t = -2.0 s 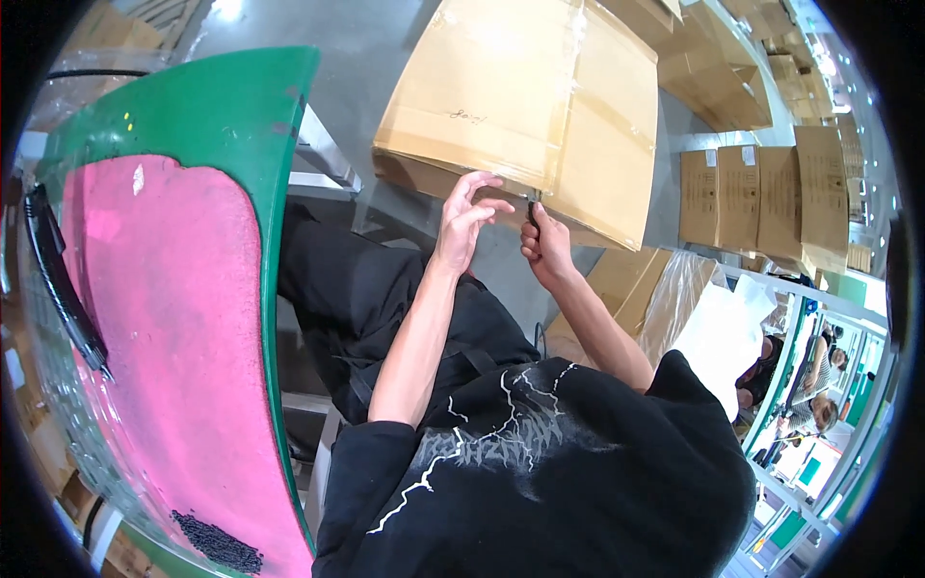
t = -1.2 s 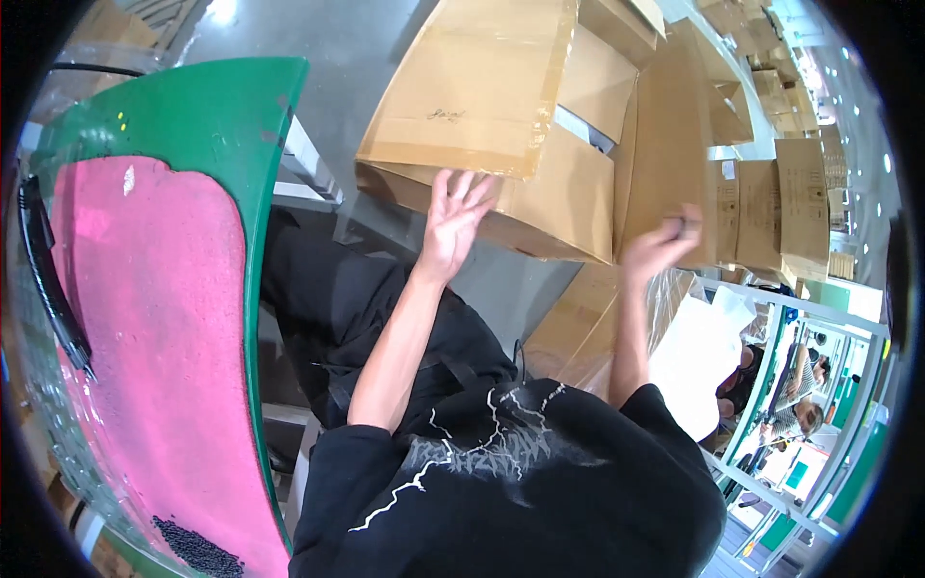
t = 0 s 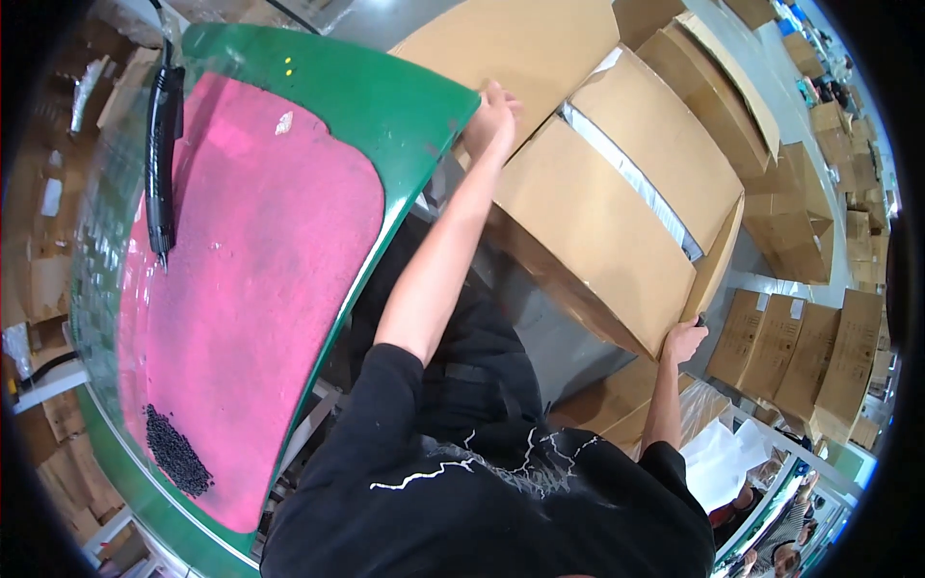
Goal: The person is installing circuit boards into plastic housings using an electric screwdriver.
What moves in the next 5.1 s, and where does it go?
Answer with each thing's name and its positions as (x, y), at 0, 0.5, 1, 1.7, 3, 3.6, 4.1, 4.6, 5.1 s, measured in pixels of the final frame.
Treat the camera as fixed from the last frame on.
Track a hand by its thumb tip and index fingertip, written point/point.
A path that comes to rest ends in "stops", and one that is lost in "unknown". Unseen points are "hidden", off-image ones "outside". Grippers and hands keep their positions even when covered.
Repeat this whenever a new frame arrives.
large cardboard box: (607, 202) (618, 201) (614, 197) (597, 246) (603, 202) (593, 207) (593, 207) (589, 216) (589, 216)
small black-handled cutter blade: (699, 322) (663, 272) (669, 241) (639, 402) (578, 253) (701, 269) (804, 197) (481, 325) (194, 538)
left hand: (503, 90)/(511, 103) (546, 143)/(524, 107) (515, 148)/(490, 139) (524, 337)/(537, 328) (450, 191)/(459, 189) (449, 200)/(459, 196) (464, 200)/(473, 200) (467, 350)/(467, 331) (201, 545)/(203, 545)
right hand: (695, 319)/(696, 331) (659, 273)/(674, 266) (664, 240)/(677, 239) (625, 400)/(633, 391) (578, 263)/(581, 250) (709, 257)/(698, 252) (819, 184)/(801, 165) (520, 297)/(512, 232) (581, 236)/(596, 250)

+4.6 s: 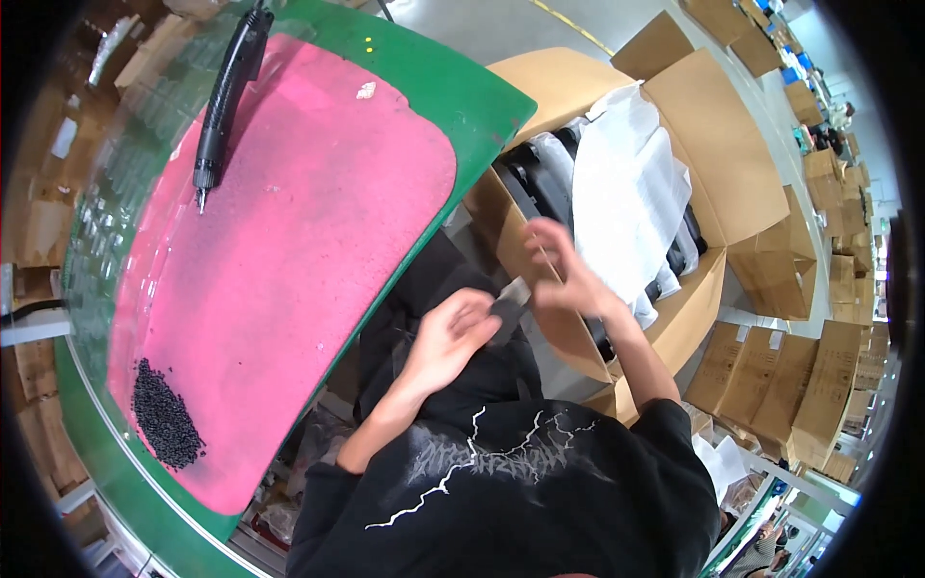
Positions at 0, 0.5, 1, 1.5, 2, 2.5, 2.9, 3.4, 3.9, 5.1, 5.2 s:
small black-handled cutter blade: (509, 308) (166, 517) (177, 489) (177, 497) stops
black plastic housing: (546, 246) (587, 265) (739, 166) (412, 207) (252, 325) (268, 312) stops
green circuit board: hidden hidden hidden hidden hidden (78, 217) (60, 265) (146, 327) (255, 349) (243, 311) (236, 316)
left hand: (494, 329)/(494, 313) (173, 526)/(175, 526) (181, 487)/(175, 497) (348, 414)/(232, 359) (188, 377)/(157, 367) (198, 321)/(185, 331) (148, 334)/(110, 327) (177, 365)/(112, 338) (257, 401)/(210, 345) (262, 376)/(204, 319) (263, 377)/(203, 319)
right hand: (539, 290)/(536, 232) (588, 248)/(599, 264) (783, 191)/(762, 181) (682, 70)/outside (231, 247)/(219, 239) (92, 225)/(87, 205) (61, 244)/(56, 241) (150, 255)/(128, 253) (315, 331)/(268, 276) (311, 276)/(235, 234) (311, 279)/(234, 233)

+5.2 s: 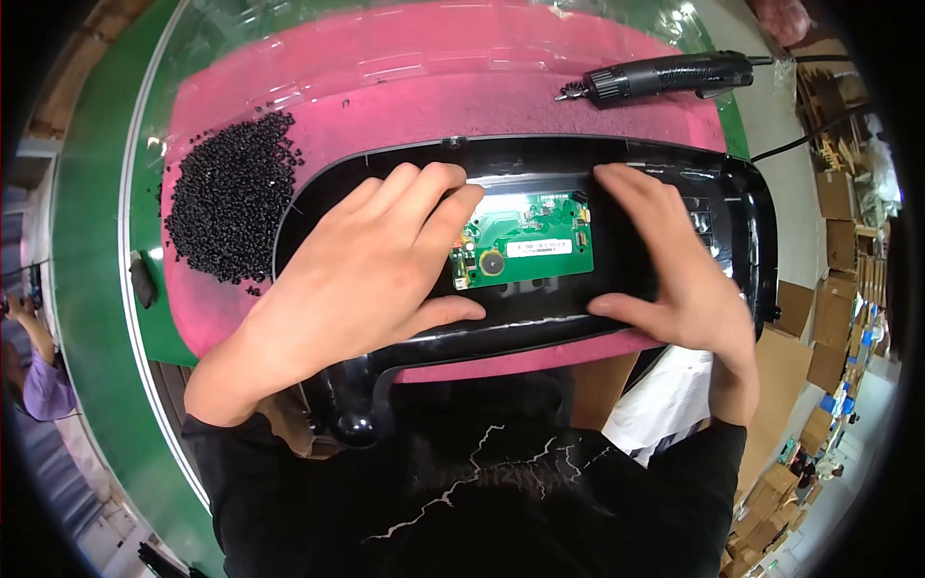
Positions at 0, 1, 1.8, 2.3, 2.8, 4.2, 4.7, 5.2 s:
black electric screwdriver: (665, 78) (695, 98) (692, 256) (731, 326) (687, 356) (664, 373) (757, 221) (727, 213)
left hand: (457, 304)/(477, 194) (486, 268)/(490, 177) (467, 314)/(447, 285) (462, 244)/(469, 237) (476, 279)/(482, 259) (464, 279)/(461, 253) (466, 286)/(463, 258) (452, 277)/(450, 269)

